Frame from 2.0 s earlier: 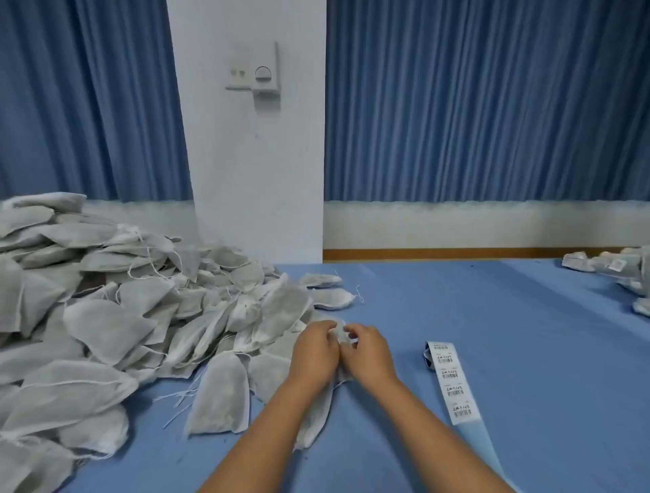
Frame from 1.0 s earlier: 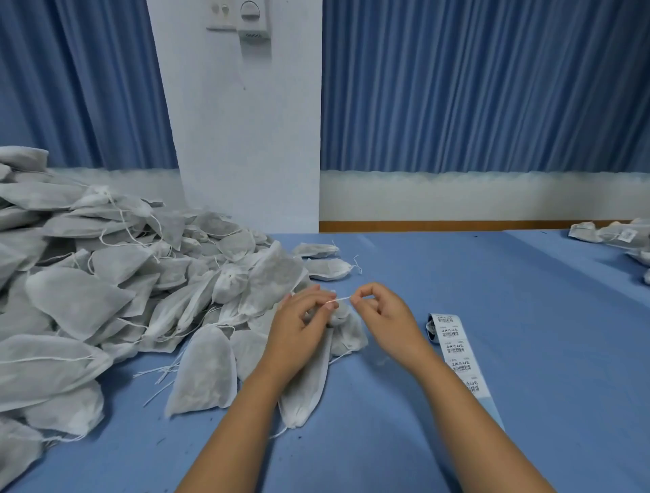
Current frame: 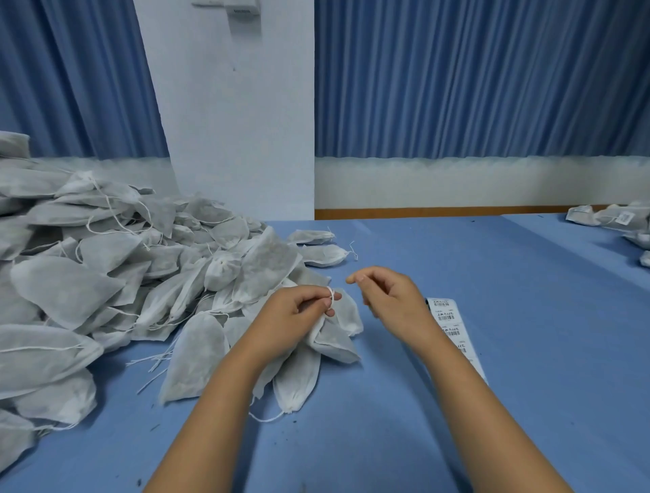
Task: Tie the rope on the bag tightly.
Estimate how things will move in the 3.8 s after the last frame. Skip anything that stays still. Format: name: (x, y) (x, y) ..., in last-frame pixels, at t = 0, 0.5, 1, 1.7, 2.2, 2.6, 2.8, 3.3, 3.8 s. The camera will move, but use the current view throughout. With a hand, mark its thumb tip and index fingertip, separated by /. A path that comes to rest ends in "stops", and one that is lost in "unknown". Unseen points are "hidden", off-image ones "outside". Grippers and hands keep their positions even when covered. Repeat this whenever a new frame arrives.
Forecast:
left hand: (328, 298)/(339, 296) (336, 301)/(348, 302) (333, 295)/(345, 309) (324, 292)/(336, 306) (331, 294)/(334, 308) (334, 301)/(330, 316) (331, 302)/(334, 312) (328, 298)/(333, 313) (325, 291)/(336, 304)
right hand: (357, 275)/(347, 282) (339, 285)/(337, 290) (347, 289)/(351, 281) (332, 303)/(330, 309) (334, 307)/(332, 295) (337, 308)/(334, 315) (336, 308)/(335, 315) (344, 306)/(339, 305) (343, 298)/(347, 295)

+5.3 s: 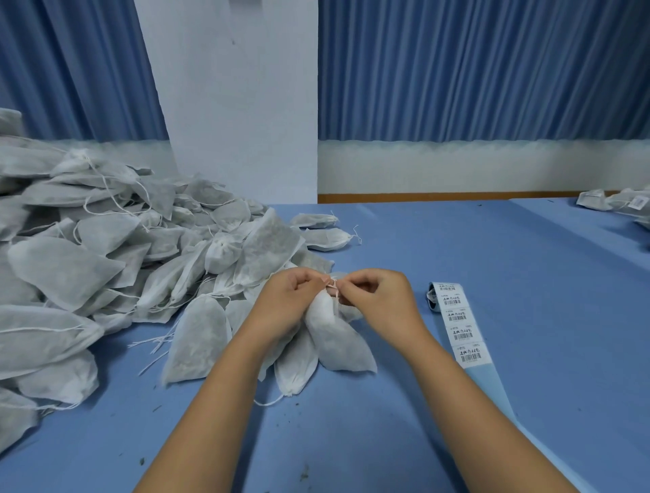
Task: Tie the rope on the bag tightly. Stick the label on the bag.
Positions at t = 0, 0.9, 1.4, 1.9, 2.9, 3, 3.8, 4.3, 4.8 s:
white drawstring bag: (338, 337) (332, 351) (335, 357) (339, 360) (321, 306) (319, 307) (359, 325) (357, 339) (343, 325)
label roll with blue backing strip: (445, 297) (445, 297) (445, 297) (445, 297) (445, 297) (445, 297) (443, 297) (367, 284) (363, 280)
left hand: (325, 277)/(334, 286) (341, 289)/(340, 300) (340, 302)/(340, 310) (348, 309)/(344, 315) (312, 262)/(304, 286) (304, 258)/(304, 280) (359, 301)/(361, 306) (371, 310)/(373, 313) (354, 299)/(358, 303)
right hand: (339, 284)/(334, 289) (366, 275)/(358, 280) (373, 277)/(365, 280) (374, 271)/(370, 272) (347, 266)/(345, 268) (329, 285)/(326, 288) (453, 297)/(457, 270) (366, 296)/(375, 275) (381, 315)/(380, 299)

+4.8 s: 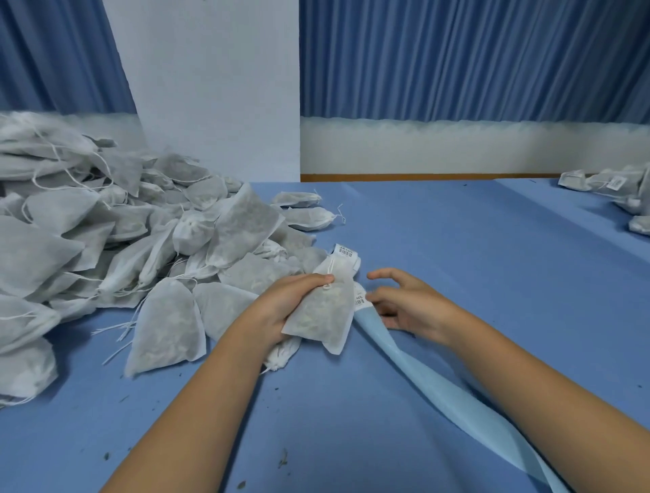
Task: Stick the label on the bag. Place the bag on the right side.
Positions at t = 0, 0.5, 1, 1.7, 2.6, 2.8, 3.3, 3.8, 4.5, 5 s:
white drawstring bag: (325, 307) (312, 308) (311, 306) (329, 319) (336, 304) (338, 305) (336, 304) (327, 278) (468, 220) (468, 220)
white drawstring bag: (254, 274) (254, 274) (254, 274) (254, 274) (254, 274) (254, 274) (254, 274) (254, 274) (250, 270) (316, 263)
label roll with blue backing strip: (345, 260) (351, 263) (354, 268) (361, 263) stops
white barcode label: (361, 299) (357, 308) (360, 304) (372, 233) (349, 283) (349, 283) (341, 277) (318, 251) hidden hidden
left hand: (336, 280)/(341, 284) (331, 283)/(345, 290) (334, 286)/(343, 287) (344, 291)/(349, 287) (347, 292)/(344, 280) (350, 296)/(346, 281) (332, 270)/(342, 275) (298, 248)/(316, 275) (254, 262)/(245, 250) (286, 238)/(287, 241)
right hand: (364, 296)/(364, 279) (356, 314)/(355, 296) (362, 308)/(357, 292) (356, 270)/(364, 230) (351, 271)/(348, 272) (349, 275)/(348, 272) (347, 270)/(356, 288) (352, 280)/(358, 278) (366, 273)/(349, 268) (337, 291)/(350, 242)

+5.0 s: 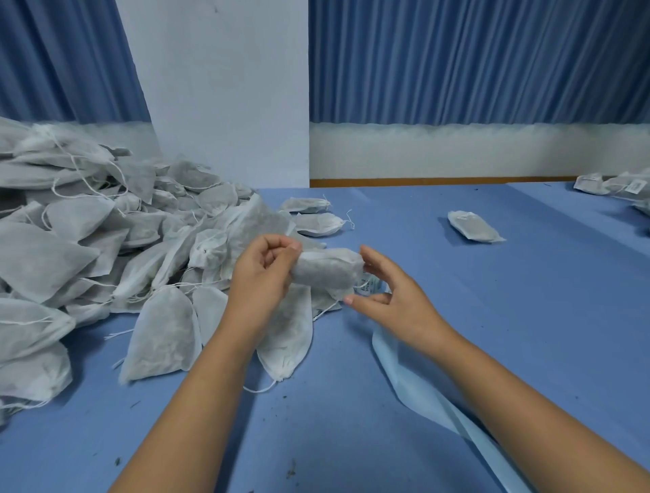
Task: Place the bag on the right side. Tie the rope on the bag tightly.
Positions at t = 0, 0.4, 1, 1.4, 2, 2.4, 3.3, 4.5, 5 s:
white drawstring bag: (325, 269) (325, 279) (319, 289) (326, 299) (327, 319) stops
left hand: (295, 244)/(295, 247) (293, 254)/(290, 251) (342, 290)/(342, 288) (350, 279)/(364, 287) (356, 293)/(362, 311) (345, 279)/(357, 293) stops
right hand: (346, 298)/(359, 248) (355, 284)/(355, 289) (361, 291)/(354, 289) (373, 272)/(368, 269) (360, 281)/(355, 273) (356, 292)/(349, 288) (360, 291)/(362, 294) (360, 288)/(359, 285) (354, 292)/(351, 289)

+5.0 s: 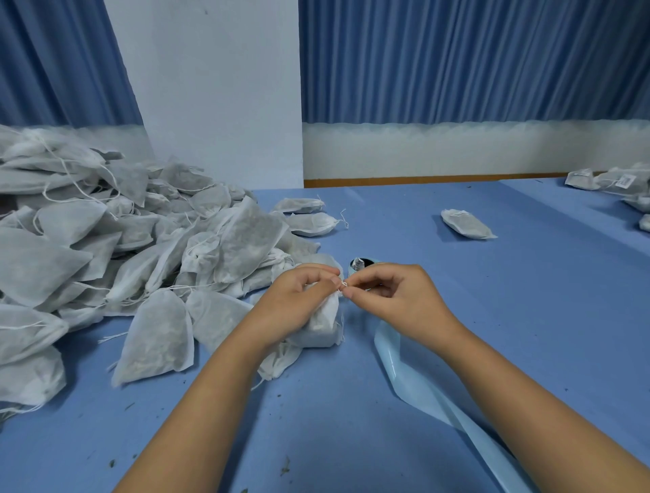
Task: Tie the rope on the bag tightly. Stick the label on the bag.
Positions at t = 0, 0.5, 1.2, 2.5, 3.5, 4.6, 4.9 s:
white drawstring bag: (319, 320) (319, 321) (319, 313) (322, 307) (311, 317) (307, 307) (307, 308)
left hand: (340, 281)/(351, 290) (350, 291)/(353, 302) (335, 277)/(335, 285) (327, 278)/(327, 287) (333, 293)/(334, 301) (320, 291)/(344, 296) (320, 293)/(341, 298)
right hand: (345, 289)/(342, 286) (361, 268)/(359, 273) (386, 242)/(379, 249) (387, 276)/(405, 286) (353, 311)/(356, 299) (353, 308)/(350, 300) (356, 307)/(353, 295)

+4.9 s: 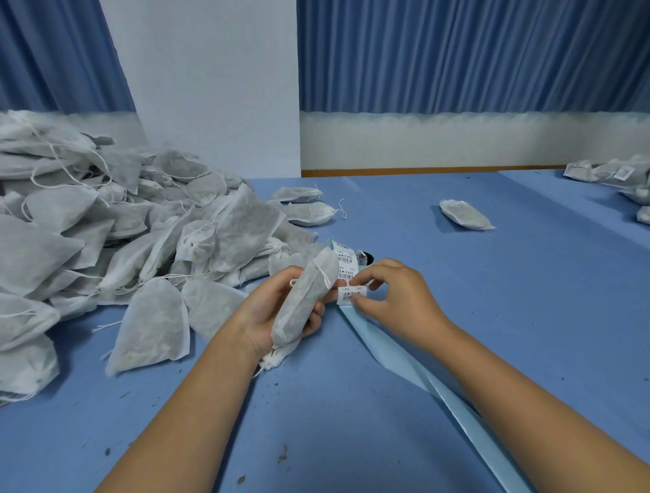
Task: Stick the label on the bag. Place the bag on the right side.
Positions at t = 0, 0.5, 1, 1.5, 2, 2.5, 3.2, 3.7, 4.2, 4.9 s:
white drawstring bag: (305, 297) (305, 298) (306, 300) (343, 320) (335, 316) (335, 315) (338, 290) (429, 179) (456, 225) (456, 225)
white drawstring bag: (279, 352) (279, 352) (279, 352) (279, 352) (279, 352) (279, 352) (279, 352) (279, 352) (308, 293) (314, 278)
white barcode label: (351, 295) (346, 296) (370, 263) (372, 231) (354, 285) (347, 284) (339, 261) (453, 191) (441, 215) (441, 215)
left hand: (318, 282)/(339, 287) (317, 279)/(325, 285) (323, 278)/(321, 283) (356, 304)/(358, 294) (350, 300)/(347, 291) (341, 275)/(344, 287) (323, 255)/(331, 265) (282, 276)/(289, 272) (301, 261)/(278, 279) (327, 260)/(334, 247)
right hand: (354, 297)/(351, 285) (353, 296)/(351, 290) (375, 259)/(378, 261) (361, 262)/(368, 234) (355, 272)/(354, 280) (347, 283)/(349, 270) (348, 269)/(355, 267) (402, 229)/(408, 209) (347, 282)/(341, 277) (346, 278)/(342, 299)

